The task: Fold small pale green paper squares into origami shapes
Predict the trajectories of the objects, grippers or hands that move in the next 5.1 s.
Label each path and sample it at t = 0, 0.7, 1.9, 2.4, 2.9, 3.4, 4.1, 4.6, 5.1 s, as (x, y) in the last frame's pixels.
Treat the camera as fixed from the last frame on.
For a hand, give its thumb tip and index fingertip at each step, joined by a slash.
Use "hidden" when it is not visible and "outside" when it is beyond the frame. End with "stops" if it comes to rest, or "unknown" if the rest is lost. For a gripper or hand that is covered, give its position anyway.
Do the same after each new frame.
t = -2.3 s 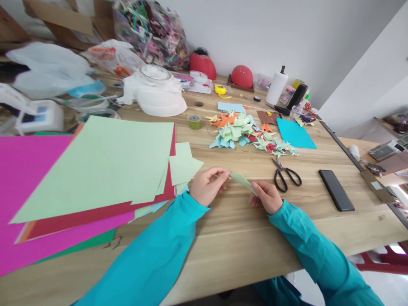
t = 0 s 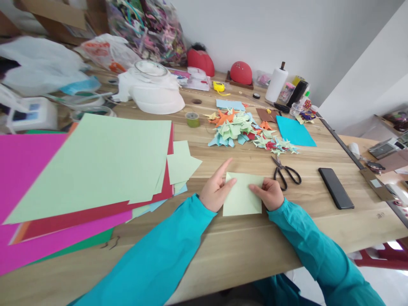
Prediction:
small pale green paper square: (243, 194) (250, 185) (247, 178) (246, 178) (246, 181) stops
left hand: (238, 179)/(230, 159) (243, 191)/(244, 189) (242, 185)/(242, 183) (241, 183)/(237, 188) (239, 181)/(231, 185) (238, 179)/(232, 174) (235, 178)/(233, 178) stops
right hand: (250, 187)/(249, 185) (259, 178)/(262, 163) (255, 182)/(255, 188) (254, 183)/(261, 178) (253, 183)/(255, 185) (253, 183)/(256, 188) (253, 183)/(253, 184) stops

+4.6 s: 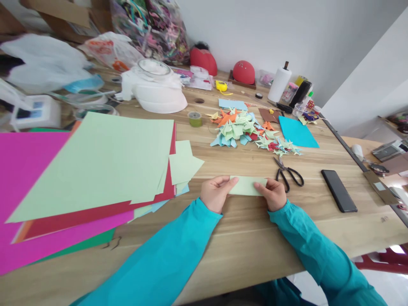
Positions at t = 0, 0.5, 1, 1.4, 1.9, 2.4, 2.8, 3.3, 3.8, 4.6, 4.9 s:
small pale green paper square: (247, 186) (247, 185) (247, 186) (247, 186) (247, 186) (249, 197) (251, 205) (251, 205) (250, 200) (249, 196) (250, 194)
left hand: (238, 178)/(236, 178) (238, 179)/(235, 179) (238, 179)/(235, 179) (238, 178)/(235, 179) (240, 179)/(236, 179) (245, 186)/(243, 187) (248, 192)/(246, 193) (248, 189)/(246, 193) (252, 199)/(243, 193) (251, 187)/(251, 189) (253, 189)/(245, 198)
right hand: (255, 185)/(255, 186) (256, 184)/(255, 185) (256, 183)/(256, 188) (257, 182)/(259, 190) (256, 182)/(259, 189) (250, 191)/(252, 192) (250, 202)/(254, 202) (251, 199)/(255, 201) (251, 195)/(256, 198) (252, 191)/(256, 196) (253, 190)/(257, 195)

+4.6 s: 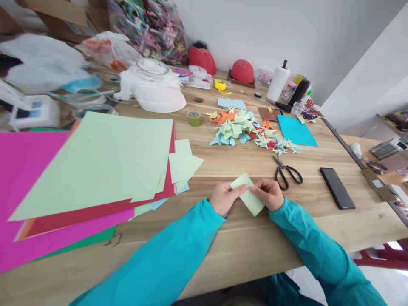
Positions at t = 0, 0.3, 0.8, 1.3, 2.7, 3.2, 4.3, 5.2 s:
small pale green paper square: (248, 194) (249, 192) (252, 191) (252, 191) (253, 186) (253, 186) (238, 180) (241, 185)
left hand: (250, 185)/(249, 187) (252, 187)/(244, 196) (256, 191)/(248, 205) (256, 192)/(250, 204) (259, 199)/(248, 214) (258, 203)/(249, 216) (251, 188)/(248, 195) (245, 183)/(244, 180)
right hand: (251, 188)/(255, 193) (252, 187)/(256, 192) (254, 186)/(258, 190) (254, 186)/(258, 191) (257, 182)/(259, 188) (257, 182)/(260, 188) (253, 185)/(257, 195) (253, 184)/(256, 195)

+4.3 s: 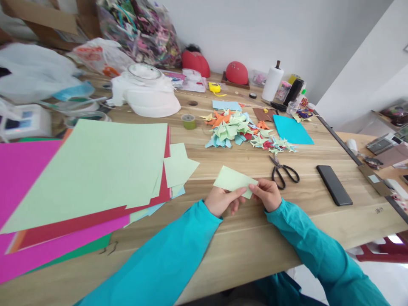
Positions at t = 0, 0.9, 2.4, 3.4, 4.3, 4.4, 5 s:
left hand: (248, 188)/(245, 196) (241, 184)/(240, 181) (246, 190)/(239, 184) (245, 188)/(239, 182) (247, 189)/(243, 203) stops
right hand: (250, 185)/(253, 195) (249, 185)/(253, 195) (247, 186)/(248, 195) (249, 183)/(252, 195) (246, 195)/(249, 197) stops

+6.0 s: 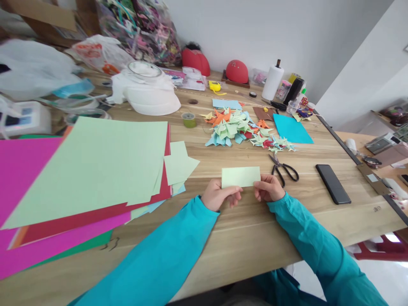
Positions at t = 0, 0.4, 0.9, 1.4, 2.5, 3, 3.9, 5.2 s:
small pale green paper square: (241, 177) (242, 179) (241, 179) (242, 178) (243, 186) (244, 182) (241, 182) (243, 193)
left hand: (242, 189)/(242, 191) (242, 182)/(241, 182) (240, 180)/(240, 180) (237, 177)/(240, 182) (241, 193)/(246, 193) (237, 187)/(240, 188) (234, 187)/(235, 187) (241, 186)/(240, 183)
right hand: (253, 185)/(255, 188) (249, 187)/(250, 192) (256, 175)/(255, 185) (257, 175)/(257, 185) (247, 192)/(242, 193) (256, 183)/(253, 184) (254, 183)/(249, 184) (246, 187)/(244, 189)

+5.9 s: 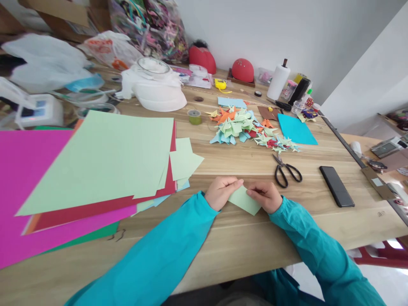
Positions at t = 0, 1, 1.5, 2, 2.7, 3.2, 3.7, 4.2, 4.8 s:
small pale green paper square: (245, 199) (246, 200) (248, 195) (246, 197) (236, 182) (246, 197) (251, 189) (253, 183) (247, 197)
left hand: (245, 182)/(243, 193) (242, 191)/(241, 201) (244, 185)/(243, 184) (246, 190)/(247, 195) (234, 175)/(234, 178) (245, 189)/(246, 194) (242, 185)/(242, 196) (240, 179)/(239, 177) (245, 185)/(245, 192)
right hand: (248, 192)/(246, 197) (251, 191)/(250, 193) (253, 186)/(254, 188) (250, 194)/(244, 193) (260, 181)/(258, 185) (252, 187)/(254, 187) (261, 175)/(262, 179) (265, 171)/(267, 175) (249, 190)/(246, 192)

